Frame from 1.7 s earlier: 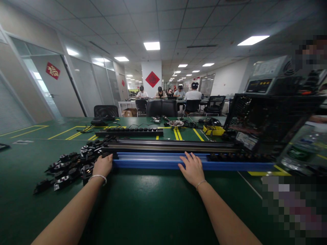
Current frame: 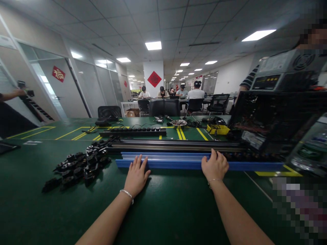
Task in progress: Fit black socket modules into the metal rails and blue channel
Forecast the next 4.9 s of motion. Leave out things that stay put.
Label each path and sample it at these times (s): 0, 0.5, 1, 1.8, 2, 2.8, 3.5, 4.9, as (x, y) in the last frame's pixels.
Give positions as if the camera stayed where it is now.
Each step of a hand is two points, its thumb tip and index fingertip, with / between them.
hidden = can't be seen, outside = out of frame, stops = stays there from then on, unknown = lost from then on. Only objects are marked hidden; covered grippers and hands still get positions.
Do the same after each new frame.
black socket module: (215, 156) (209, 156) (205, 156) (200, 157) (196, 157) (185, 156) (177, 156) (169, 156)
right hand: (207, 157)/(213, 150) (204, 157)/(209, 151) (202, 157)/(205, 152) (199, 158)/(202, 155) (197, 158)/(198, 155) (189, 161)/(188, 159) (183, 166)/(180, 157) (186, 167)/(182, 157)

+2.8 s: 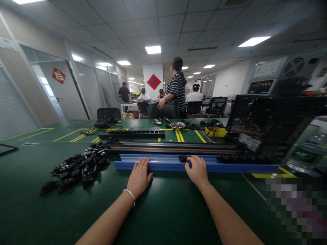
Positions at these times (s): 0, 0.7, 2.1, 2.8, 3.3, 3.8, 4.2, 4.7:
black socket module: (183, 159) (175, 158) (167, 158) (155, 157) (148, 157) (145, 158) (141, 158) (135, 158)
left hand: (150, 173)/(149, 160) (170, 178)/(174, 163) (171, 173)/(172, 158) (165, 166)/(159, 158) (158, 165)/(153, 158) (153, 165)/(149, 157) unknown
right hand: (187, 163)/(186, 161) (181, 168)/(178, 159) (184, 169)/(180, 159) unknown

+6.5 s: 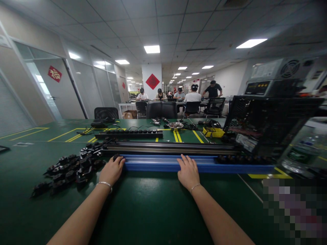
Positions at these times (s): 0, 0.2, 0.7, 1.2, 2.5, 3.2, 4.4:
black socket module: (117, 157) (116, 157) (112, 158) (103, 161) (104, 165) stops
black socket module: (219, 159) (219, 159) (219, 159) (219, 159) (213, 160) (205, 159) (189, 159)
left hand: (123, 162)/(125, 159) (122, 161)/(124, 158) (118, 159)/(117, 158) (109, 160)/(108, 161) (145, 170)/(144, 160) (144, 170)/(144, 160) unknown
right hand: (182, 170)/(177, 160) (182, 170)/(177, 160) (182, 170)/(177, 160) (182, 170)/(177, 160) (209, 161)/(217, 155) (205, 161)/(208, 155) (190, 162)/(190, 155)

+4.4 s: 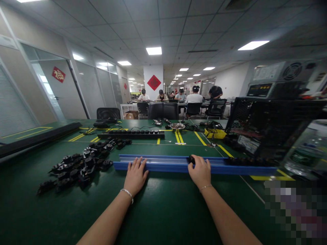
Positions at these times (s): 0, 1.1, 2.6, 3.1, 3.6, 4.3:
black socket module: (191, 160) (176, 159) (169, 159) (165, 159) (157, 159) (149, 158)
right hand: (192, 163)/(192, 156) (180, 169)/(177, 158) (181, 172)/(177, 157) stops

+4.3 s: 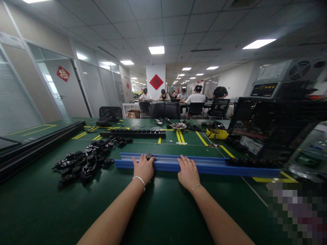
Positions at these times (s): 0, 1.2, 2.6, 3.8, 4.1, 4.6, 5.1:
black socket module: (150, 157) (135, 156) (122, 156) (107, 156) hidden hidden hidden
left hand: (151, 165)/(154, 157) (136, 163)/(139, 157) (125, 158)/(126, 156) (112, 156)/(111, 156) (110, 163)/(108, 163) (137, 159)/(136, 153) (146, 169)/(144, 158)
right hand: (182, 171)/(178, 159) (183, 171)/(178, 160) (183, 171)/(178, 163) (182, 171)/(178, 163) (182, 172)/(178, 163) (182, 170)/(178, 162) (225, 161)/(234, 155)

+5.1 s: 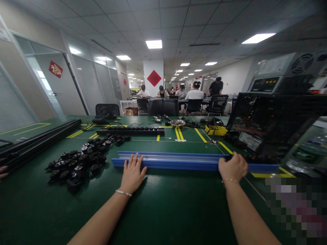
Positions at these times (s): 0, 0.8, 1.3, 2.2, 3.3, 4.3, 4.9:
black socket module: (228, 158) (225, 157) (221, 157) (209, 157) (194, 157) (184, 156) (174, 156)
right hand: (224, 158)/(233, 152) (222, 159)/(227, 153) (220, 158)/(223, 153) (213, 158)/(211, 154) (201, 159)/(197, 155) (191, 163)/(185, 156) (183, 168)/(175, 155)

